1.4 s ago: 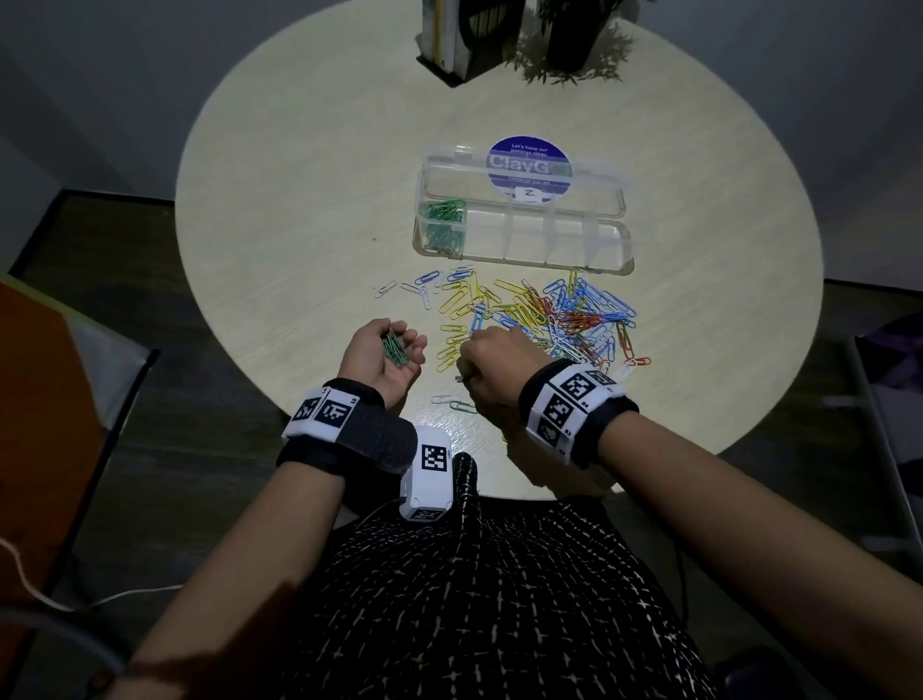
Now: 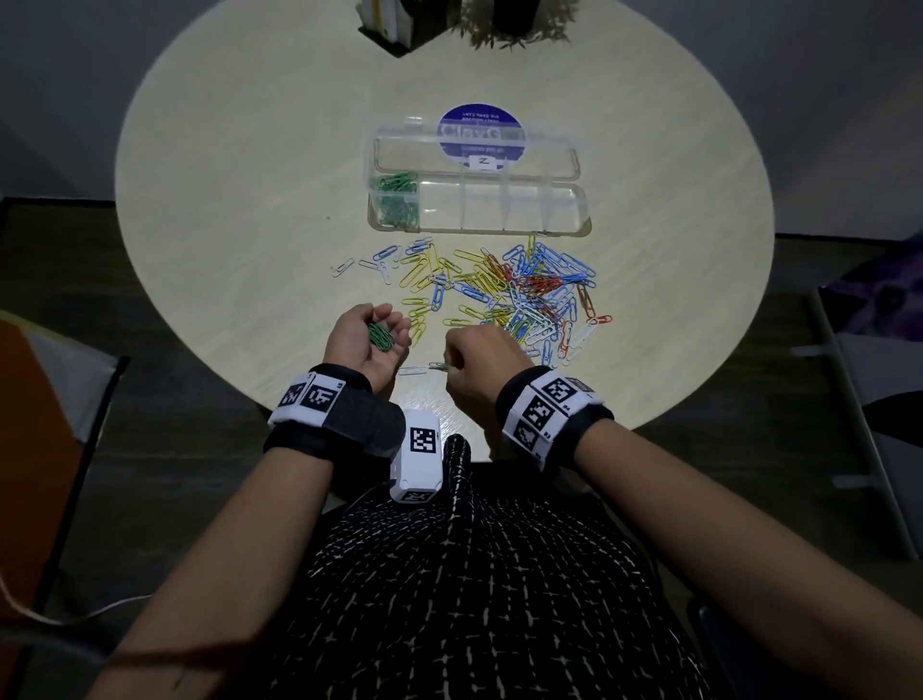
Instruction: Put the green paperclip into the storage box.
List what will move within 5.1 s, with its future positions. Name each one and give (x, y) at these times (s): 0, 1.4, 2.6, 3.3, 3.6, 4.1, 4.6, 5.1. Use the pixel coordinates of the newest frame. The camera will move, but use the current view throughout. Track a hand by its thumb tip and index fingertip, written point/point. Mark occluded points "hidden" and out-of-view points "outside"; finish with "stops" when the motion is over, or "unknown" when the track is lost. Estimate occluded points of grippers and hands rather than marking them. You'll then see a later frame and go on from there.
bunch of green paperclips: (381, 336) (408, 292) (364, 291) (374, 293) (389, 303) (394, 324) (417, 309) hidden
left hand: (370, 309)/(384, 311) (412, 271)/(415, 274) (373, 268)/(368, 270) (382, 270)/(380, 275) (395, 276)/(395, 283) (394, 298)/(398, 303) (422, 280)/(425, 290) (401, 112)/(391, 136)
right hand: (455, 358)/(452, 361) (527, 278)/(523, 279) (453, 286)/(458, 282) (456, 294)/(455, 297) (476, 331)/(470, 324) (483, 342)/(473, 331) (485, 272)/(483, 273) (595, 288)/(597, 287)

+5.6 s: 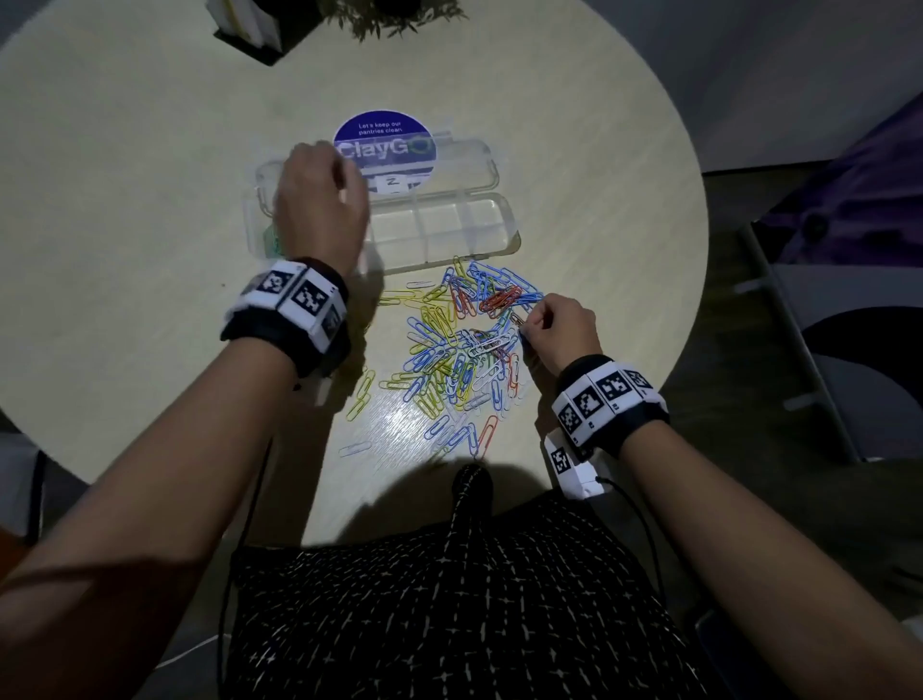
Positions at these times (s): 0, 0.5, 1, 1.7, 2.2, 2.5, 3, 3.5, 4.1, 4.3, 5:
small bunch of green paperclips: hidden hidden hidden hidden hidden hidden hidden (400, 355) (400, 365) (398, 365) (361, 366)
left hand: (337, 155)/(332, 169) (493, 310)/(488, 292) (477, 293)/(478, 283) (484, 318)/(471, 300) (467, 295)/(482, 287) (441, 310)/(450, 293) (421, 296)/(425, 317) (393, 324)/(419, 321) (399, 339)/(412, 336) (393, 336)/(413, 335) (374, 334)/(368, 361)
right hand: (533, 325)/(528, 328) (549, 310)/(535, 323) (519, 331)/(530, 330) (539, 308)/(528, 310) (531, 312)/(518, 308) (485, 278)/(479, 274) (479, 311)/(470, 307) (485, 316)/(473, 311) (508, 346)/(493, 346) (495, 346)/(490, 342) (464, 345)/(479, 344)

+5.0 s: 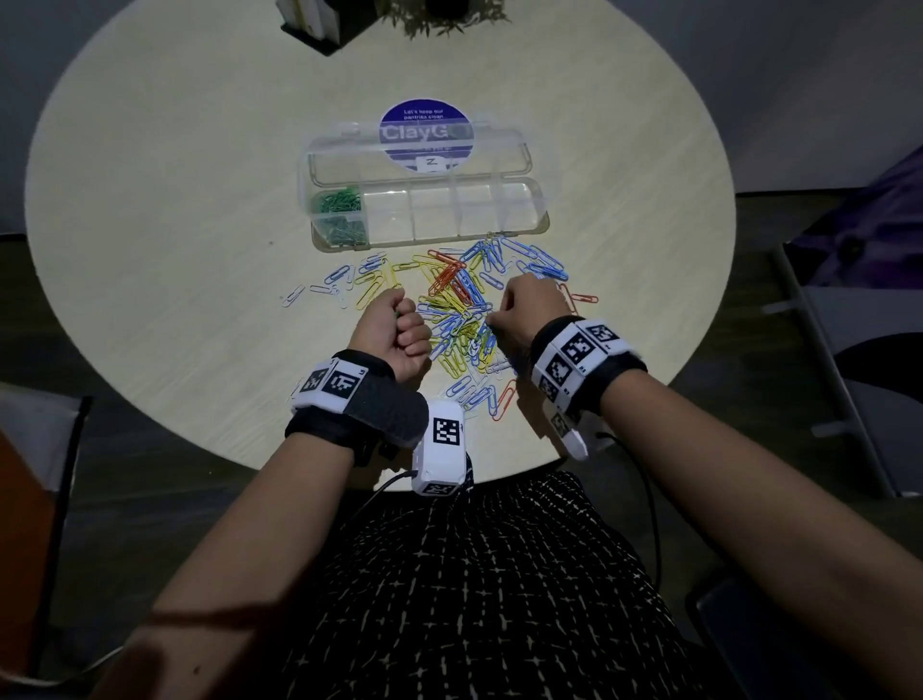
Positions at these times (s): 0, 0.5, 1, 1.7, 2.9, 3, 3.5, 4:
small bunch of green paperclips: (392, 319) (367, 317) (369, 315) (367, 312) (427, 321) (419, 321) hidden hidden
left hand: (406, 293)/(400, 309) (378, 298)/(370, 314) (379, 298)/(372, 313) (376, 295)/(370, 309) (426, 295)/(434, 294) (426, 296)/(424, 303) (434, 283)/(426, 295) (421, 276)/(418, 288)
right hand: (489, 312)/(503, 314) (466, 327)/(452, 328) (471, 332)/(476, 336) (471, 339)/(476, 334) (431, 299)/(430, 292) (479, 272)/(479, 273) (543, 288)/(539, 290) (550, 273)/(554, 270)

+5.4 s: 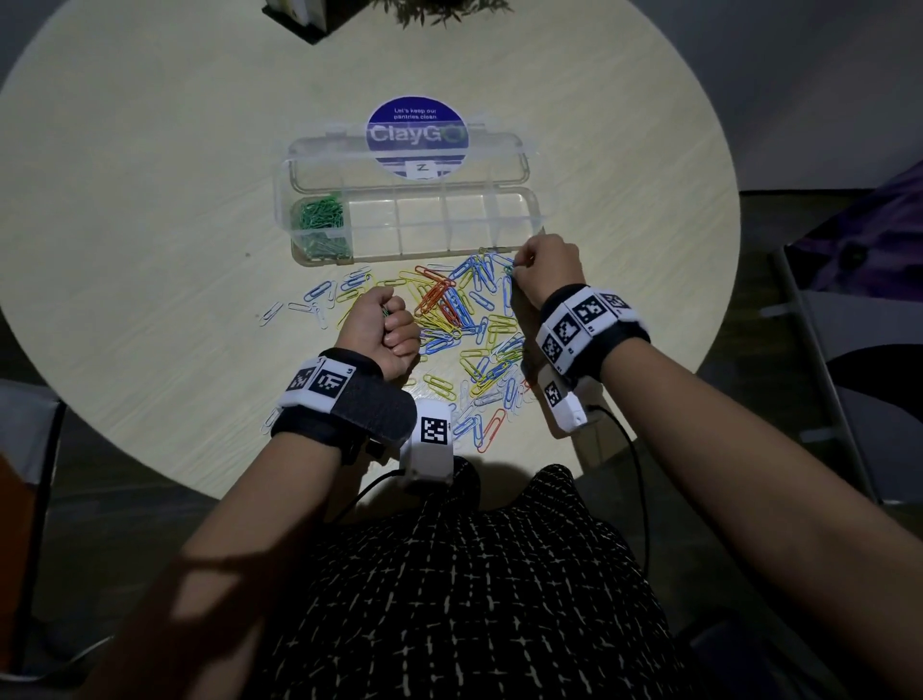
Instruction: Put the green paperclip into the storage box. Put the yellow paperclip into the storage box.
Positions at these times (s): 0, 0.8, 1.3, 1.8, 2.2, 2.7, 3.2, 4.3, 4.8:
small bunch of green paperclips: hidden (429, 338) (422, 340) (410, 347) (412, 345) (424, 336) (411, 331) hidden hidden
left hand: (397, 290)/(389, 308) (429, 304)/(444, 318) (434, 316)/(429, 335) (423, 322)/(418, 341) (424, 322)/(419, 341) (435, 317)/(432, 334) (422, 312)/(419, 328) (301, 98)/(311, 157) (327, 151)/(323, 165)
right hand: (525, 266)/(515, 263) (476, 291)/(478, 286) (540, 336)/(528, 327) (516, 342)/(505, 326) (533, 326)/(523, 330) (571, 345)/(547, 345) (525, 346)/(525, 336) (450, 287)/(450, 297) (411, 267)/(412, 267)

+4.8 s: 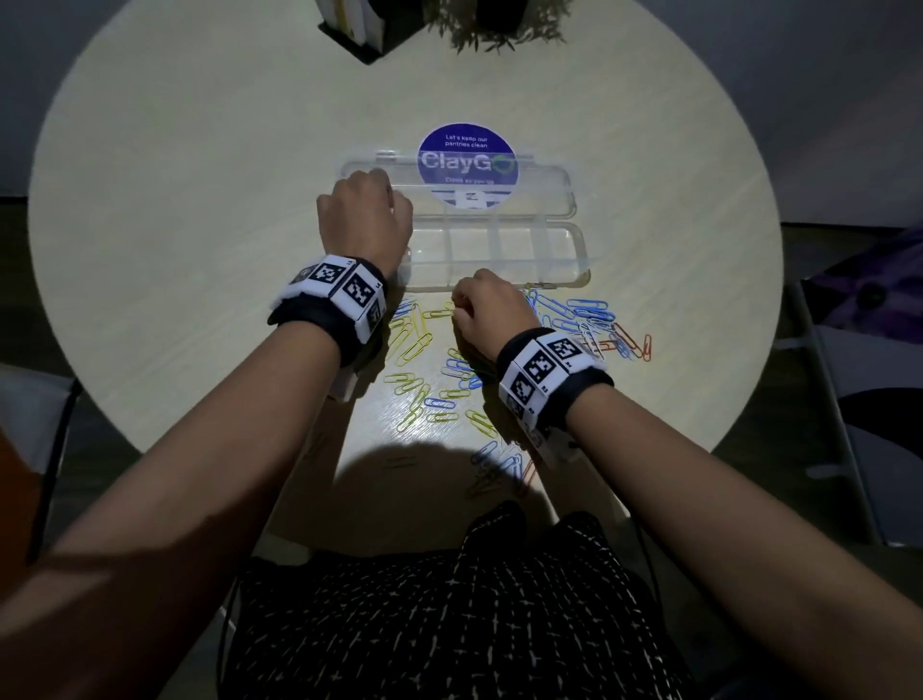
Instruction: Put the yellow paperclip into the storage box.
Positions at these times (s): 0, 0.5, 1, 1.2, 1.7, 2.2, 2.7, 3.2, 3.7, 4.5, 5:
bunch of yellow paperclips: hidden hidden (361, 337) (326, 343) (353, 328) (380, 312) (361, 350) (291, 357) (326, 386) (356, 385) (341, 393)
left hand: (388, 183)/(380, 194) (434, 336)/(418, 326) (351, 311)/(364, 307) (317, 296)/(331, 328) (399, 343)/(382, 338) (384, 315)/(382, 301) (335, 321)/(367, 326) (264, 320)/(295, 354) (308, 354)/(319, 367) (361, 364)/(360, 388) (348, 372)/(345, 395)
right hand: (459, 301)/(458, 299) (475, 310)/(475, 309) (435, 317)/(432, 314) (439, 317)/(438, 316) (441, 335)/(445, 325) (473, 352)/(475, 344) (353, 313)/(368, 308) (419, 330)/(409, 325) (410, 375)/(405, 371) (441, 372)/(442, 362) (416, 354)/(410, 350)

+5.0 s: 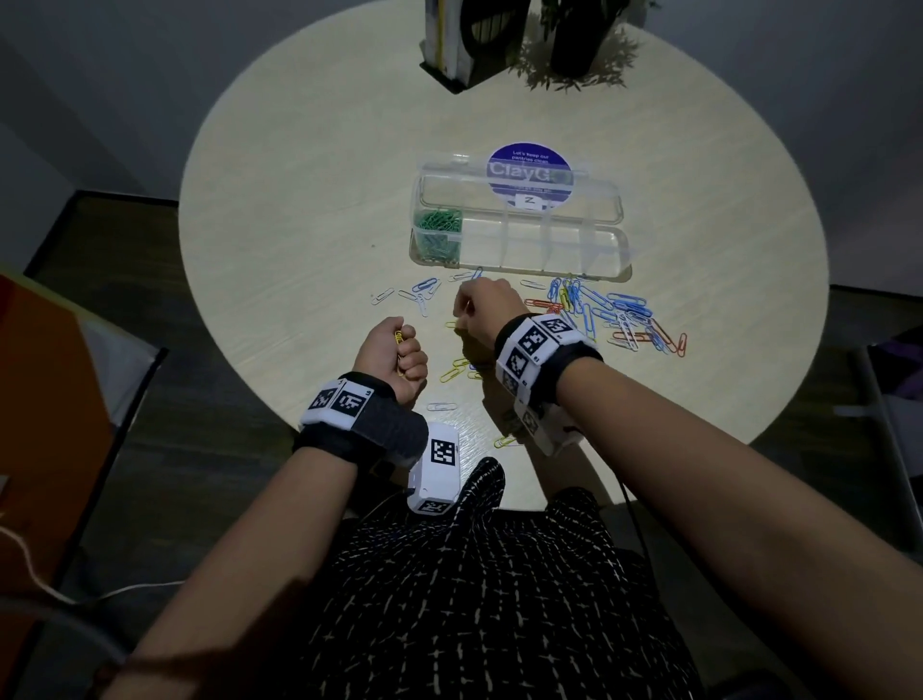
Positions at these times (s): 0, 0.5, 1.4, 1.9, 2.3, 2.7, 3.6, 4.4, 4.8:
bunch of yellow paperclips: (398, 336) (407, 350) (409, 350) (403, 348) (401, 348) (409, 348) (392, 345) (375, 323) (389, 335)
yellow paperclip: (450, 374) (450, 374) (450, 374) (450, 374) (450, 374) (450, 374) (432, 389) (429, 388) hidden
left hand: (406, 322)/(403, 335) (399, 318)/(426, 322) (410, 321)/(413, 327) (397, 321)/(410, 323) (395, 321)/(410, 321) (403, 322)/(417, 322) (382, 318)/(397, 318) (375, 291)/(375, 316) (392, 301)/(389, 312)
right hand: (466, 317)/(461, 315) (470, 314)/(468, 319) (484, 331)/(492, 329) (468, 356)/(469, 350) (480, 343)/(473, 341) (474, 339)/(475, 335) (448, 360)/(451, 355) (441, 378)/(423, 380) (510, 331)/(500, 324)

